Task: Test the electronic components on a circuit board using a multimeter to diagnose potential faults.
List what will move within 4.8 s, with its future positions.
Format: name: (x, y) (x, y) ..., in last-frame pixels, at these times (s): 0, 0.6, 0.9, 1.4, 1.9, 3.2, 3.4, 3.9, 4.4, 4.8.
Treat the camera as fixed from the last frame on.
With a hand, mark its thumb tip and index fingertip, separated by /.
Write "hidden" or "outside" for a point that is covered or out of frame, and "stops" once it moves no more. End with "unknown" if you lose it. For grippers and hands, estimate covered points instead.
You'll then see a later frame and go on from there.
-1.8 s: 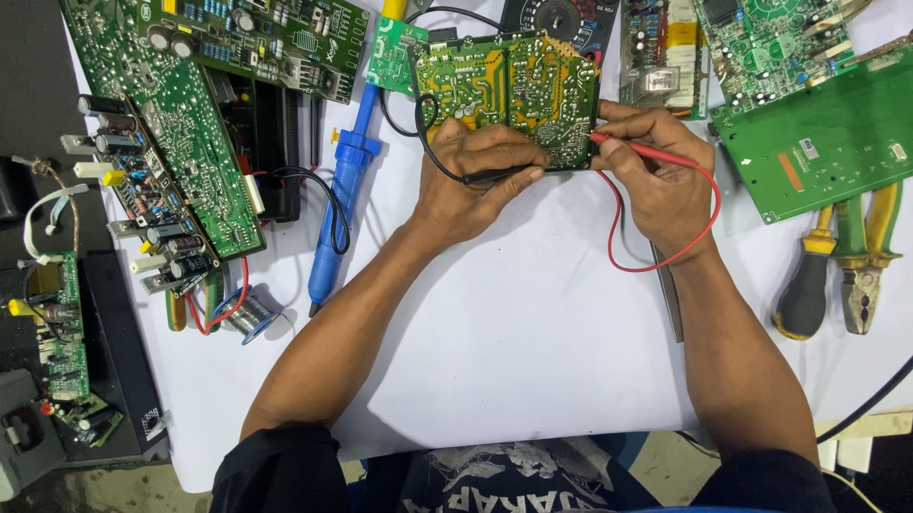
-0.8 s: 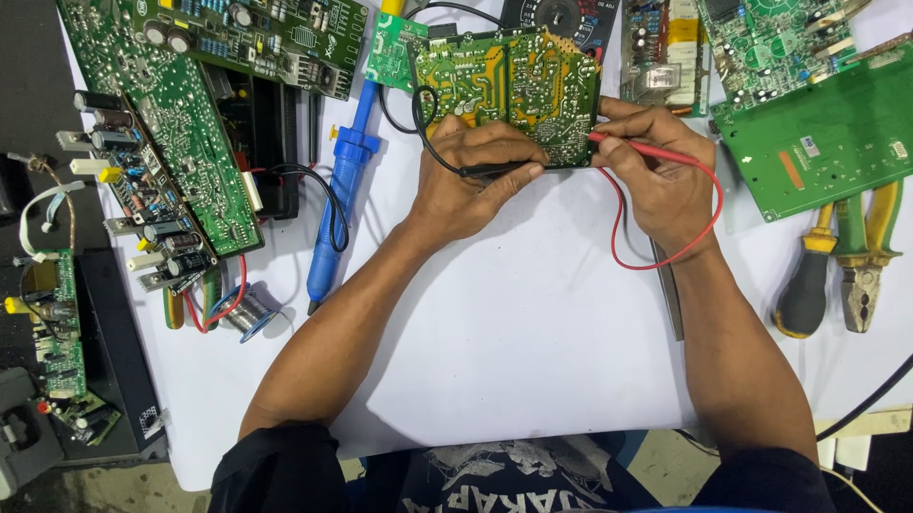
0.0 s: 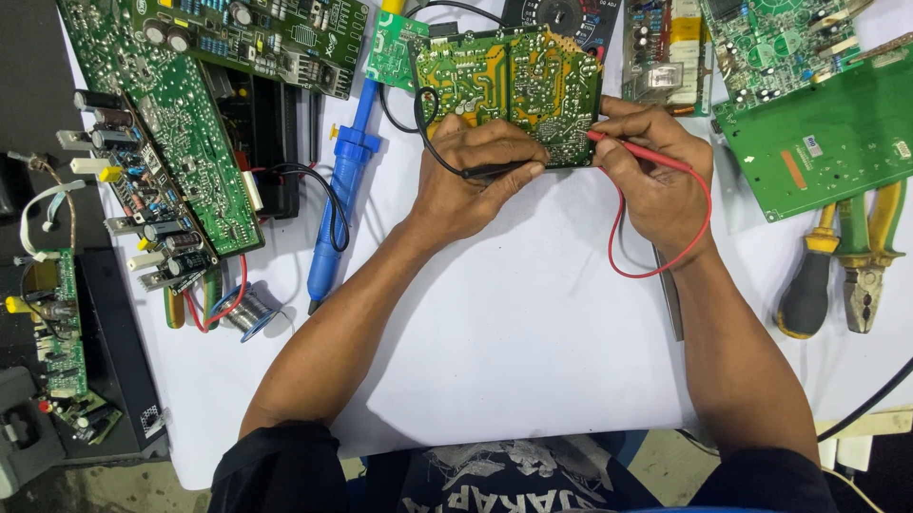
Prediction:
red multimeter probe: (633, 148) (632, 148) (631, 152) (612, 168) (612, 170) (614, 164) (615, 163) (611, 172) stops
right hand: (604, 141)/(605, 132) (607, 141)/(606, 132) (601, 145)/(600, 134) (580, 166)/(574, 154) (579, 166)/(576, 156) (580, 161)/(576, 148) (581, 159)/(578, 144) (581, 161)/(577, 148) (577, 166)/(576, 149) (573, 168)/(572, 154)

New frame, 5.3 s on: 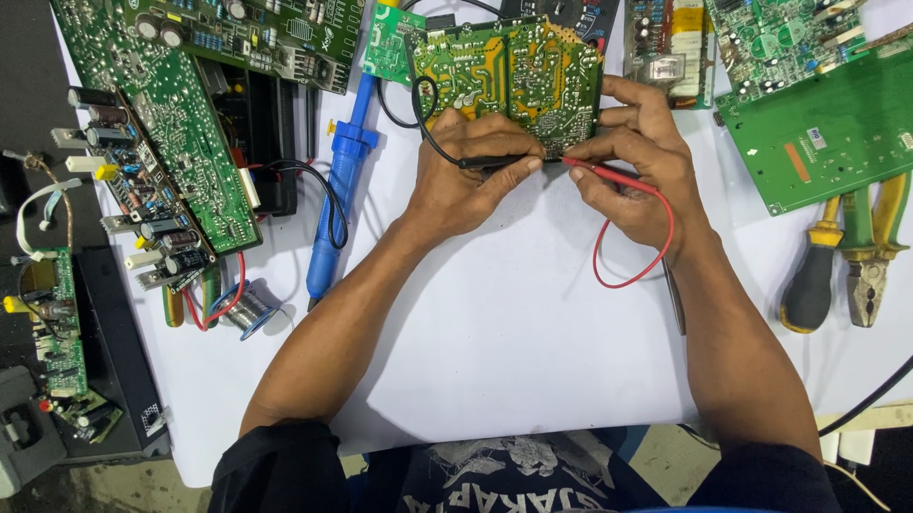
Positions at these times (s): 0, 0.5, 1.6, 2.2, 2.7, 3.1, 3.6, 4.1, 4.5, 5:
red multimeter probe: (605, 172) (602, 168) (626, 155) (619, 154) (624, 155) (616, 162) (608, 169) (615, 164) (610, 163) (606, 169)
right hand: (575, 168)/(572, 152) (570, 165)/(569, 148) (591, 149)/(587, 136) (585, 150)/(582, 137) (588, 149)/(584, 133) (581, 156)/(578, 142) (573, 166)/(572, 147) (579, 164)/(577, 148) (577, 165)/(575, 147) (570, 167)/(568, 150)

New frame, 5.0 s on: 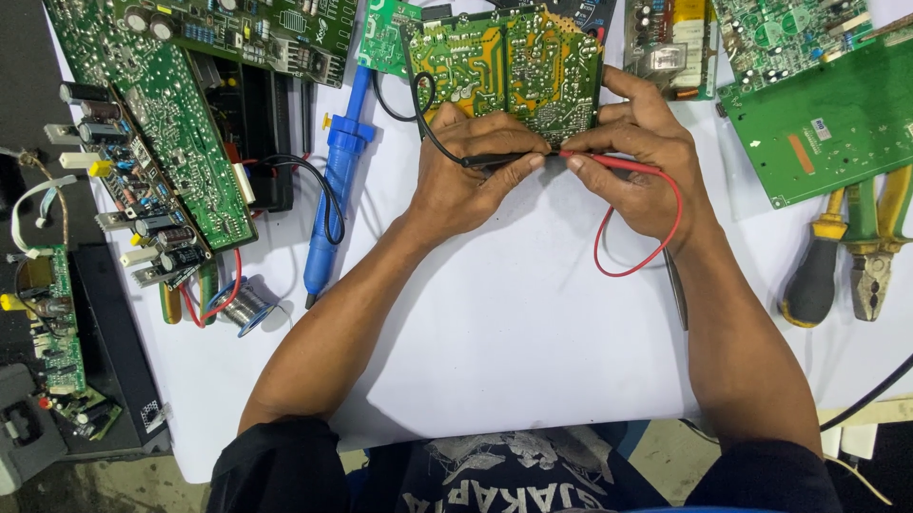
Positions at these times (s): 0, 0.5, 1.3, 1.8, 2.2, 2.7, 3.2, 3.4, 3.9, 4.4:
red multimeter probe: (606, 161) (611, 158) (599, 151) (602, 143) (606, 147) (473, 261) stops
black multimeter probe: (498, 158) (493, 156) (485, 148) (484, 147) (487, 149) (472, 128) (486, 132) (491, 139) (501, 163) (506, 159)
long metal tweezers: (673, 276) (673, 276) (673, 276) (673, 276) (673, 276) (673, 276) (735, 226) (686, 240) (668, 250) (732, 282)
left hand: (545, 159)/(549, 151) (544, 153)/(546, 148) (535, 139)/(537, 125) (534, 136)/(537, 122) (538, 141)/(544, 128) (524, 117)/(529, 104) (539, 123)/(542, 112) (539, 130)/(543, 102) (544, 144)/(555, 122) (549, 146)/(555, 112)
right hand: (570, 159)/(568, 143) (578, 156)/(578, 139) (564, 146)/(566, 125) (573, 139)/(575, 112) (572, 143)/(570, 121) (575, 179)/(542, 151) (716, 209)/(764, 176) (657, 182)/(678, 169) (607, 195)/(552, 128) (581, 153)/(590, 153)

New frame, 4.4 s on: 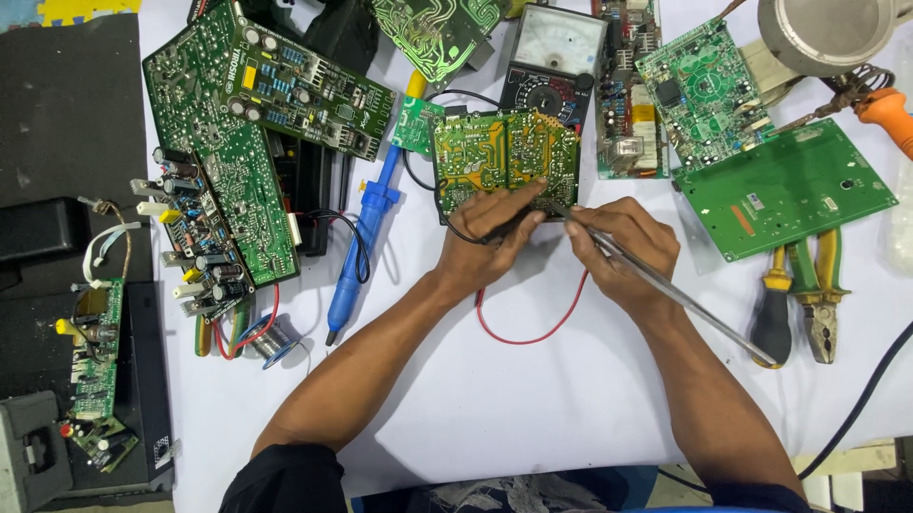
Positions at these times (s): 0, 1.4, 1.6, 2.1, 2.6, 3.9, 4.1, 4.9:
long metal tweezers: (668, 288) (696, 261) (691, 263) (693, 262) (697, 256) (671, 262) (683, 261) (687, 258)
left hand: (542, 215)/(546, 190) (547, 210)/(549, 205) stops
right hand: (567, 220)/(575, 220) (594, 206)/(597, 209) (599, 209)/(603, 210) (592, 212)/(596, 214) (596, 208)/(598, 212) (590, 210)/(596, 208) (592, 211)/(596, 214) (585, 218)/(590, 223)

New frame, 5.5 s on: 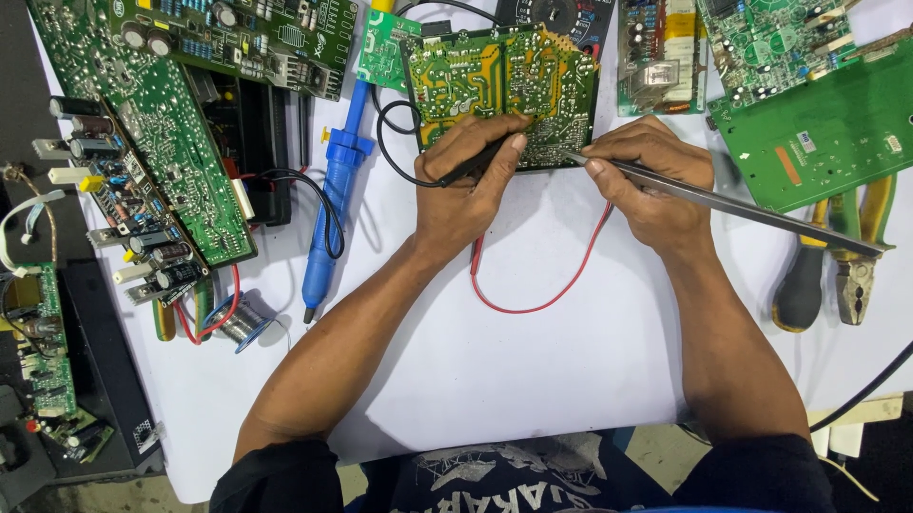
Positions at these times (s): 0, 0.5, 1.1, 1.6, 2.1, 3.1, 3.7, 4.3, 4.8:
black multimeter probe: (475, 161) (475, 160) (465, 156) (455, 152) (452, 151) (460, 147) stops
long metal tweezers: (722, 204) (715, 206) (692, 221) (685, 225) (686, 225) (651, 229) (645, 240) (644, 221) (646, 226)
left hand: (521, 134)/(528, 117) (524, 132)/(531, 117) (506, 126)/(511, 106) (500, 126)/(506, 114) (491, 130)/(498, 111) (502, 130)/(502, 111) stops
right hand: (590, 154)/(590, 155) (583, 157)/(584, 154) (566, 166)/(568, 161) (565, 166)/(566, 158) (568, 162)/(570, 157) (564, 158)/(570, 137) (542, 179)/(544, 165) (549, 161)/(554, 140) (546, 166)/(550, 146)

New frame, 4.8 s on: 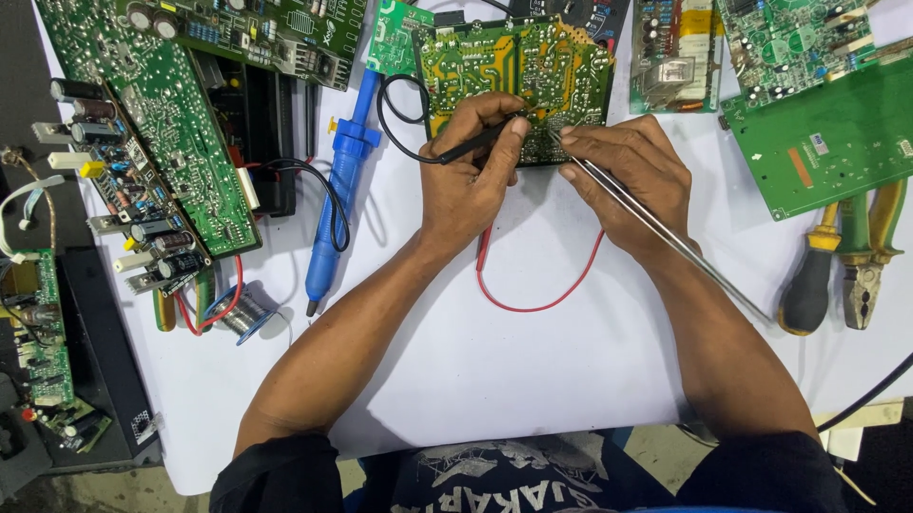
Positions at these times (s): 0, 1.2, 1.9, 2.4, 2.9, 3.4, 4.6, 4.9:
right hand: (559, 163)/(564, 143) (552, 176)/(556, 164) (548, 183)/(553, 166) (548, 184)/(553, 170) (546, 184)/(548, 168) (545, 185)/(550, 171) (552, 182)/(555, 168) (552, 183)/(555, 167)

